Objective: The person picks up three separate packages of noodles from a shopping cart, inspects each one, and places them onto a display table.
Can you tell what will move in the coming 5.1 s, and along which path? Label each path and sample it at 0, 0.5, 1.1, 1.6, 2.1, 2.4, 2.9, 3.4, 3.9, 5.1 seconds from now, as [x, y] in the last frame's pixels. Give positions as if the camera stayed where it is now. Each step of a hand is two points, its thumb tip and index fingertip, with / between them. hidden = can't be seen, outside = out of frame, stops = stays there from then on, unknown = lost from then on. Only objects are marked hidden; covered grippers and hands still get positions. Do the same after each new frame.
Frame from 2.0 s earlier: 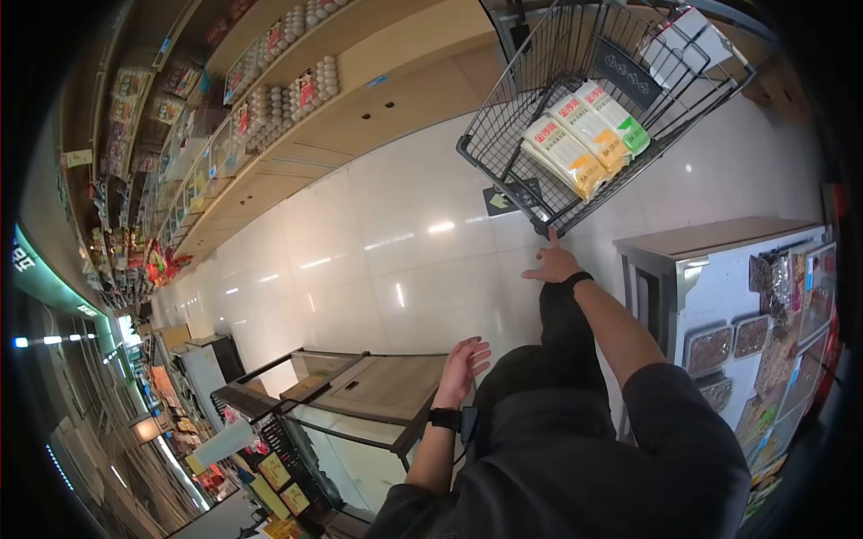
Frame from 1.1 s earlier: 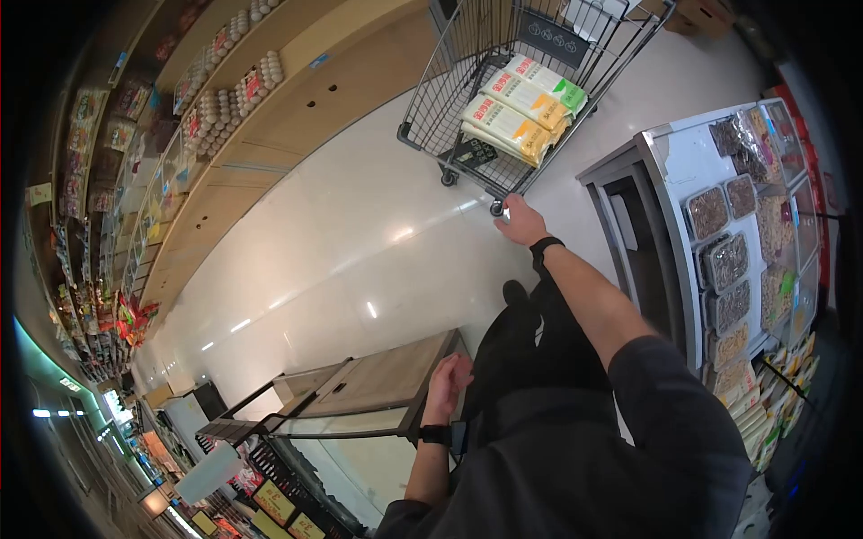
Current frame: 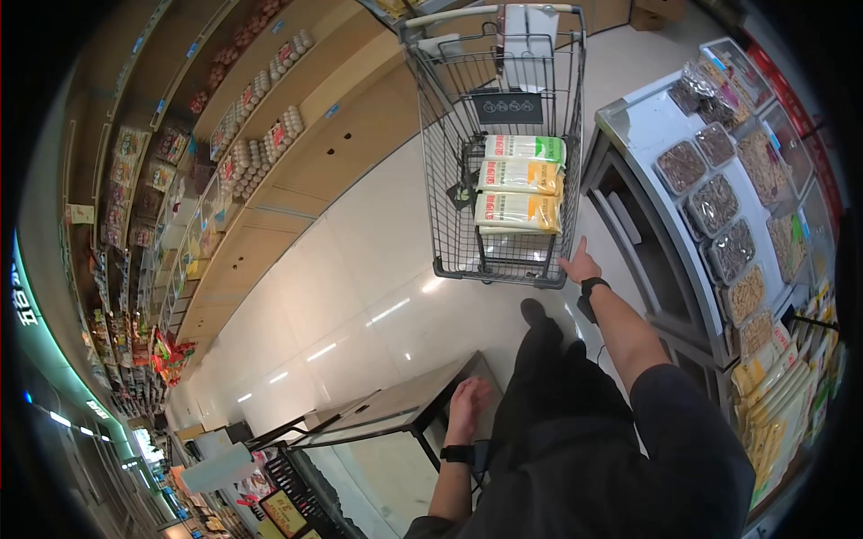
wire shopping cart: [503, 155] [497, 163] [497, 163] [497, 163] [591, 310] [574, 306] [565, 315] [574, 321] [579, 343] [573, 389]
left hand: [475, 380]/[480, 376] [543, 392]/[534, 368] [560, 405]/[569, 371] [584, 427]/[587, 395] [589, 416]/[565, 406] [588, 399]/[564, 386] [581, 408]/[564, 395] [579, 412]/[559, 399] [578, 431]/[562, 419] [570, 459]/[545, 451]
right hand: [560, 262]/[587, 237] [652, 430]/[656, 426] [598, 536]/[597, 532] [639, 533]/[636, 529] [656, 525]/[654, 522] [682, 510]/[680, 506] [691, 505]/[690, 502] [679, 511]/[676, 507] [680, 514]/[677, 509] [679, 499]/[678, 495]

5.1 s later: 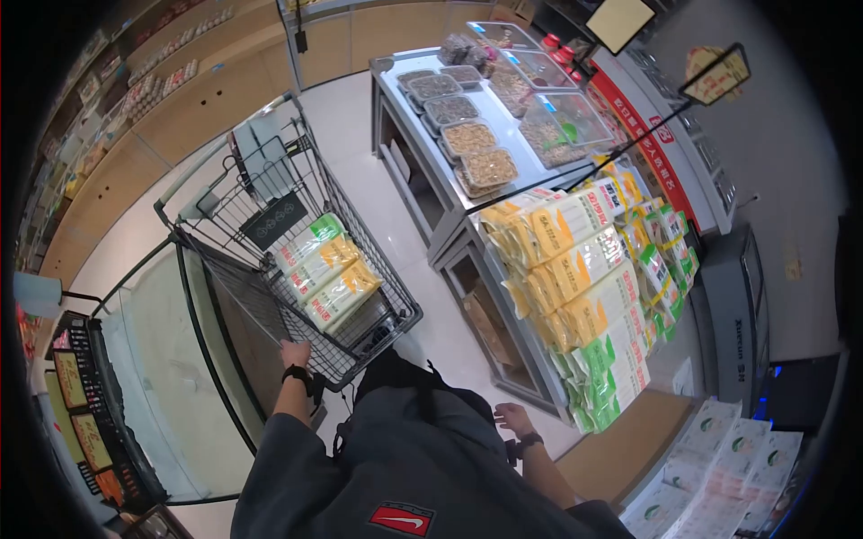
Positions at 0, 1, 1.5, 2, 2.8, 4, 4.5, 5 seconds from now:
yellow and white noodle package: [341, 295] [341, 295] [340, 298] [344, 301] [373, 323] [549, 387] [566, 366] [571, 322]
left hand: [306, 343]/[280, 338] [304, 315]/[302, 319] [319, 316]/[308, 321] [313, 309]/[318, 319] [324, 316]/[332, 332] [577, 389]/[574, 367] [594, 384]/[596, 359] [614, 316]/[613, 297]
right hand: [497, 407]/[495, 407] [342, 291]/[350, 286] [346, 281]/[360, 261] [353, 283]/[361, 285] [382, 315]/[384, 291] [583, 434]/[572, 417] [613, 444]/[600, 410] [600, 375]/[568, 343]

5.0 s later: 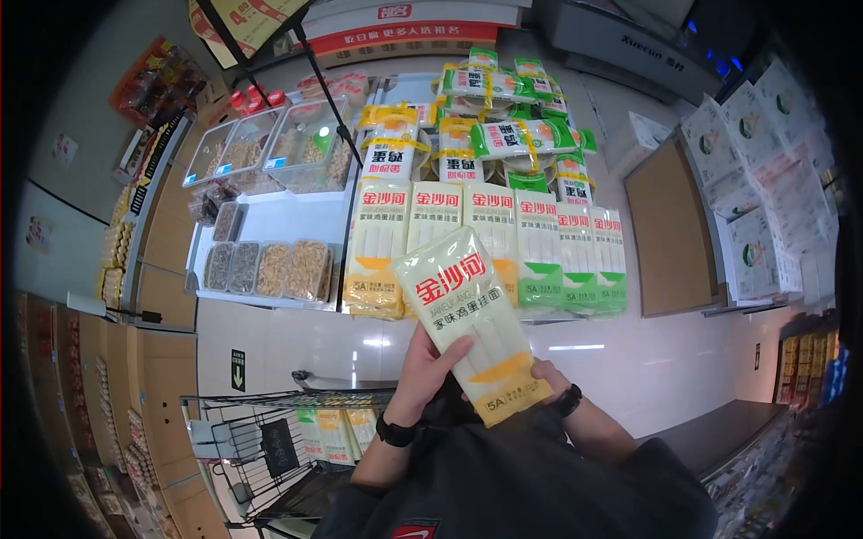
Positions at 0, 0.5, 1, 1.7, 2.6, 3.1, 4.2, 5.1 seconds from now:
yellow and white noodle package: [472, 325] [455, 300] [416, 304] [439, 297] [423, 321] [446, 300] [451, 337] [451, 323]
left hand: [466, 339]/[454, 309] [452, 334]/[426, 292] [414, 309]/[435, 286] [432, 312]/[429, 289] [413, 332]/[439, 318] [437, 322]/[437, 302] [425, 337]/[423, 309] [412, 323]/[426, 304]
right hand: [530, 368]/[483, 356] [460, 374]/[455, 332] [465, 347]/[447, 335] [465, 357]/[454, 330] [449, 340]/[444, 327] [461, 336]/[457, 324] [459, 330]/[451, 305] [477, 309]/[460, 304]

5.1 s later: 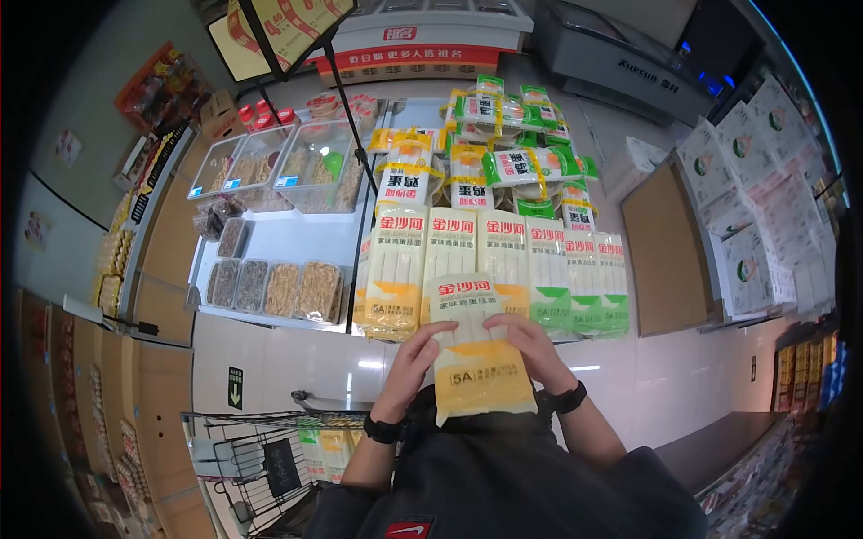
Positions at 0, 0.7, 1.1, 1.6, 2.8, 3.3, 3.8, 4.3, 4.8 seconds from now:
yellow and white noodle package: [475, 345] [490, 360] [470, 326] [448, 303] [393, 270] [378, 263] stops
left hand: [441, 345]/[452, 327] [432, 344]/[457, 340] [454, 361]/[429, 307] [437, 352]/[421, 321] [385, 298]/[375, 284] [372, 312]/[350, 313] [428, 421]/[414, 421] [434, 525]/[428, 517] outside
right hand: [503, 331]/[484, 327] [515, 335]/[496, 338] [489, 347]/[484, 314] [451, 336]/[467, 284] [405, 321]/[413, 268] [509, 376]/[478, 354] [553, 391]/[518, 388] [510, 496]/[480, 487] [450, 537]/[434, 524]

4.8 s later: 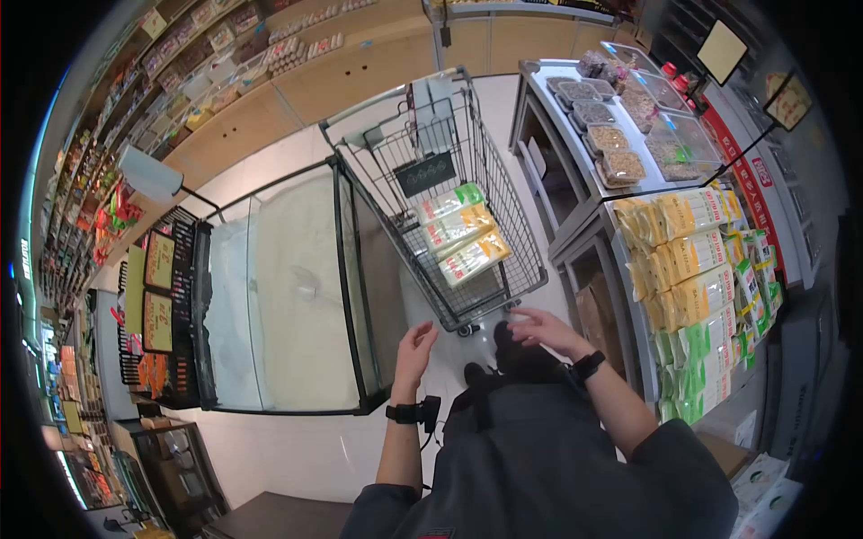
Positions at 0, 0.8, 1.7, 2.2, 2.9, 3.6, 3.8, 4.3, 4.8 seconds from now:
yellow and white noodle package: [473, 257] [473, 257] [472, 260] [463, 261] [567, 339] [697, 374] [716, 359] [714, 313] [733, 296]
left hand: [435, 332]/[431, 325] [445, 254]/[444, 260] [453, 268]/[443, 274] [442, 247]/[438, 247] [567, 331]/[562, 314] [715, 344]/[714, 325] [723, 376]/[720, 349] [732, 297]/[726, 281] [741, 278]/[738, 267]
right hand: [518, 329]/[512, 311] [490, 267]/[491, 268] [486, 241]/[499, 239] [491, 255]/[499, 263] [617, 346]/[598, 344] [713, 405]/[702, 384] [725, 403]/[717, 381] [736, 370]/[720, 338] [754, 331]/[727, 292]

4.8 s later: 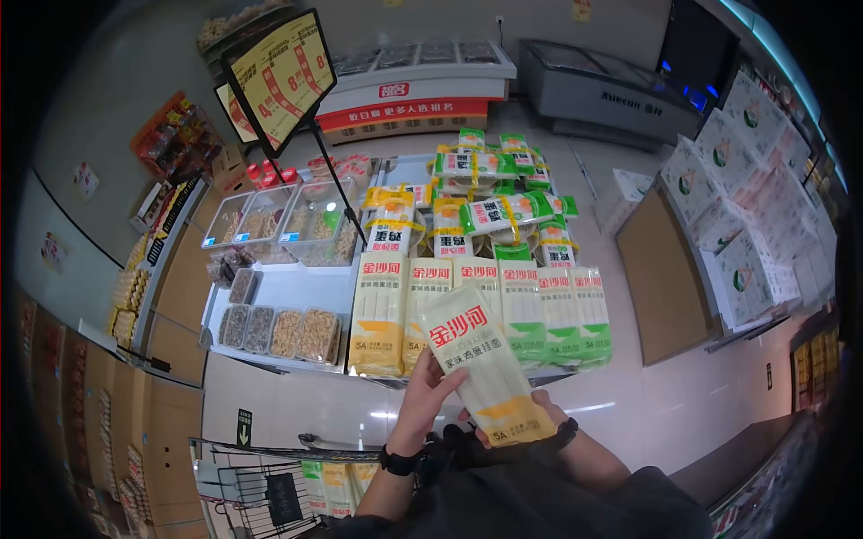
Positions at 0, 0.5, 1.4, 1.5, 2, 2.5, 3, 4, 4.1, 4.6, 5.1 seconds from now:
yellow and white noodle package: [484, 369] [518, 338] [539, 341] [537, 335] [497, 367] [510, 349] [517, 351] [549, 351] [549, 356] [514, 374] [462, 385]
left hand: [464, 372]/[451, 345] [527, 380]/[498, 342] [544, 366]/[500, 336] [548, 372]/[494, 336] [507, 361]/[496, 350] [511, 368]/[498, 348] [513, 378]/[505, 358] [545, 380]/[533, 362] [539, 376]/[518, 355] [449, 371]/[478, 360] [399, 367]/[437, 366]
right hand: [538, 389]/[473, 399] [529, 399]/[509, 358] [549, 391]/[531, 371] [545, 385]/[532, 365] [531, 385]/[514, 374] [540, 389]/[519, 375] [544, 379]/[530, 339] [568, 367]/[557, 326] [568, 364]/[559, 318] [535, 333]/[511, 338] [489, 353]/[471, 354]

